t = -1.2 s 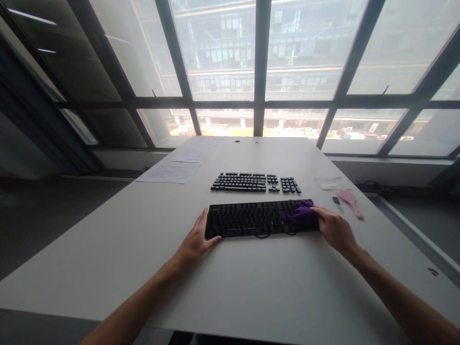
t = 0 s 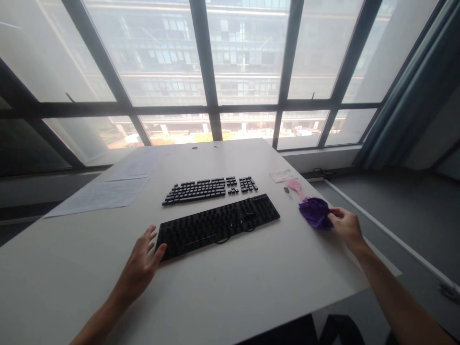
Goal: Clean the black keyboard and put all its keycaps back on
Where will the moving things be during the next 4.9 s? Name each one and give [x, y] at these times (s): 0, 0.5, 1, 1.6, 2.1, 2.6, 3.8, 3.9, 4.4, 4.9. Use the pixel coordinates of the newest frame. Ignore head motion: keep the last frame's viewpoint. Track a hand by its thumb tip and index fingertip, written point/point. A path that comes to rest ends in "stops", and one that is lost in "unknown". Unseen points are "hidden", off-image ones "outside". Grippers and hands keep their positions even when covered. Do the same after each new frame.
small black keycap: hidden hidden hidden hidden hidden [162, 201] [159, 210] [158, 210] [156, 213] [148, 248]
small black keycap: hidden hidden hidden hidden hidden [168, 200] [168, 206] [167, 207] [166, 210] [164, 238]
left hand: [164, 244]/[154, 225] [164, 244]/[159, 228] [178, 255]/[183, 237] [164, 244]/[164, 234] [150, 230]/[155, 226] [145, 239]/[148, 229] [162, 210]/[166, 206] [163, 211]/[166, 207] [160, 212]/[163, 211] [151, 250]/[155, 248]
right hand: [328, 215]/[327, 213] [329, 220]/[326, 222] [325, 219]/[321, 213] [292, 219]/[292, 213] [267, 211]/[267, 202] [273, 208]/[274, 199] [168, 206]/[170, 207] [168, 206]/[170, 209] [167, 207]/[168, 210] [169, 238]/[168, 237]

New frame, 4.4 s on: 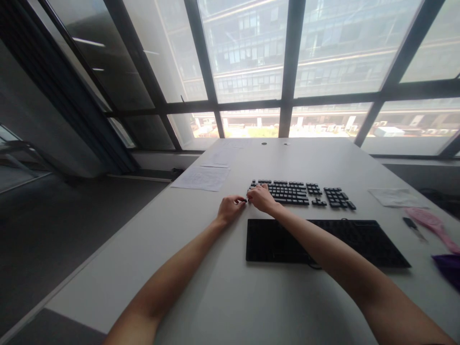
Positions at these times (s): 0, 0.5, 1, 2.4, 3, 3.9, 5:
small black keycap: [244, 202] [251, 240] [251, 250] [252, 251] [252, 251] [245, 250] [234, 250]
small black keycap: [249, 200] [262, 235] [259, 250] [259, 252] [260, 255] [249, 253] [249, 253]
left hand: [246, 202]/[246, 201] [249, 241]/[249, 239] [252, 252]/[252, 250] [251, 253]/[253, 256] [250, 253]/[253, 257] [242, 252]/[243, 254] [259, 196]/[260, 197]
right hand: [250, 198]/[250, 201] [265, 236]/[264, 234] [261, 252]/[259, 252] [258, 252]/[261, 260] [258, 251]/[261, 260] [263, 255]/[262, 244] [273, 200]/[273, 202]

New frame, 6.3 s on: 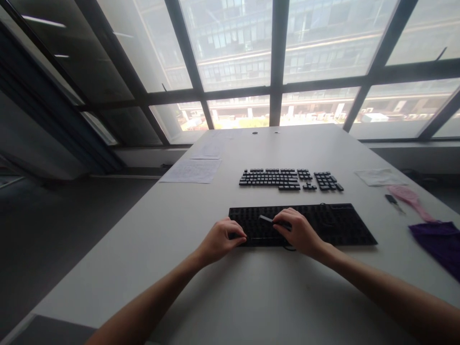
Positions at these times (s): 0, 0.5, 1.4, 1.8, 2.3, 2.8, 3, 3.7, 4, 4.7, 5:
black spacebar keycap: [274, 221] [273, 222] [266, 235] [260, 236] [263, 236] stops
left hand: [245, 239]/[246, 241] [246, 238]/[246, 241] [244, 239]/[246, 245] [250, 239]/[254, 235] [253, 236]/[256, 236] [252, 235]/[255, 235] [252, 238]/[256, 237] [252, 240]/[258, 240] [246, 236]/[253, 232] [247, 237]/[250, 240] [247, 238]/[247, 243]
right hand: [275, 225]/[274, 226] [275, 225]/[274, 226] [268, 237]/[267, 239] [267, 238]/[267, 241] [274, 236]/[270, 237] [275, 235]/[272, 238] [274, 237]/[272, 239] [275, 240]/[276, 245] [290, 239]/[283, 239] [288, 242]/[285, 245] [287, 240]/[288, 246]

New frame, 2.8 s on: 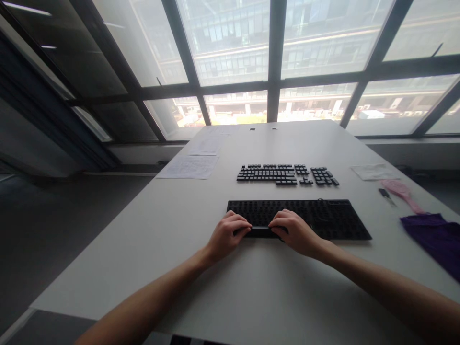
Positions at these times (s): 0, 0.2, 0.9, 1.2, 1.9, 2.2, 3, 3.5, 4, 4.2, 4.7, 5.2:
black spacebar keycap: [260, 230] [260, 230] [262, 231] [264, 229] [267, 230] [268, 229] [269, 224] stops
small black keycap: hidden hidden hidden hidden hidden [278, 182] [278, 182] [278, 183] [285, 209] [289, 226] [288, 229] [287, 230]
small black keycap: hidden hidden hidden hidden hidden [285, 182] [285, 182] [284, 182] [293, 202] [299, 219] [299, 224] [295, 228]
left hand: [250, 228]/[253, 228] [250, 231]/[253, 230] [250, 233]/[255, 233] [244, 230]/[251, 225] [245, 230]/[248, 233] [245, 231]/[244, 237] [274, 184]/[275, 183] [279, 183]/[279, 184] [284, 211]/[284, 209] [288, 229]/[289, 227] stops
right hand: [272, 228]/[269, 231] [272, 230]/[270, 232] [272, 233]/[273, 238] [287, 232]/[280, 232] [285, 235]/[281, 237] [284, 232]/[284, 239] [289, 182]/[286, 183] [284, 182]/[283, 186] [295, 204]/[294, 204] [301, 223]/[300, 222] [301, 226]/[299, 226] [298, 230]/[296, 233]

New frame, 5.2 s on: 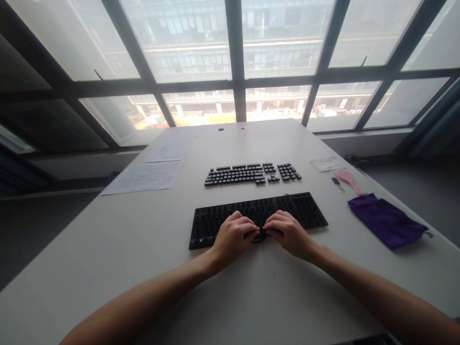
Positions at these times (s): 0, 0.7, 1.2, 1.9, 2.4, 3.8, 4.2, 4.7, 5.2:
small black keycap: [257, 183] [257, 183] [257, 183] [256, 183] [258, 183] [274, 228] stops
small black keycap: [262, 182] [262, 182] [262, 182] [264, 182] [263, 183] [279, 226] stops
left hand: [259, 232]/[259, 233] [260, 232]/[257, 238] [259, 232]/[257, 240] [257, 182]/[258, 181] [259, 186]/[259, 186] [275, 230]/[277, 230] stops
right hand: [267, 230]/[265, 234] [265, 230]/[267, 237] [265, 230]/[267, 239] [265, 182]/[262, 182] [264, 186]/[262, 185] [280, 227]/[281, 232] [281, 230]/[282, 233] [281, 229]/[283, 234] [282, 229]/[285, 236]

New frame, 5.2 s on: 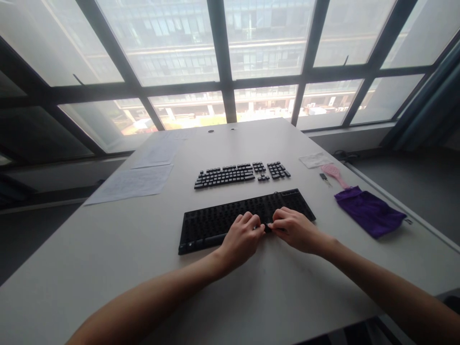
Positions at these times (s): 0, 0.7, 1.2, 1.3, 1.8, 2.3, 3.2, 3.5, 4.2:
small black keycap: [259, 180] [259, 180] [260, 179] [259, 178] [271, 201] [278, 221] [278, 222] stops
small black keycap: [264, 179] [264, 179] [264, 178] [263, 177] [274, 186] [282, 217] [282, 219] stops
left hand: [263, 232]/[265, 230] [258, 183]/[258, 182] [260, 179]/[261, 182] [260, 179]/[261, 182] [271, 202]/[272, 202] [277, 224]/[280, 223] [280, 224]/[279, 229] stops
right hand: [271, 228]/[274, 234] [271, 183]/[267, 182] [263, 180]/[263, 182] [263, 180]/[263, 182] [276, 188]/[275, 190] [284, 222]/[284, 223] [284, 222]/[286, 227] stops

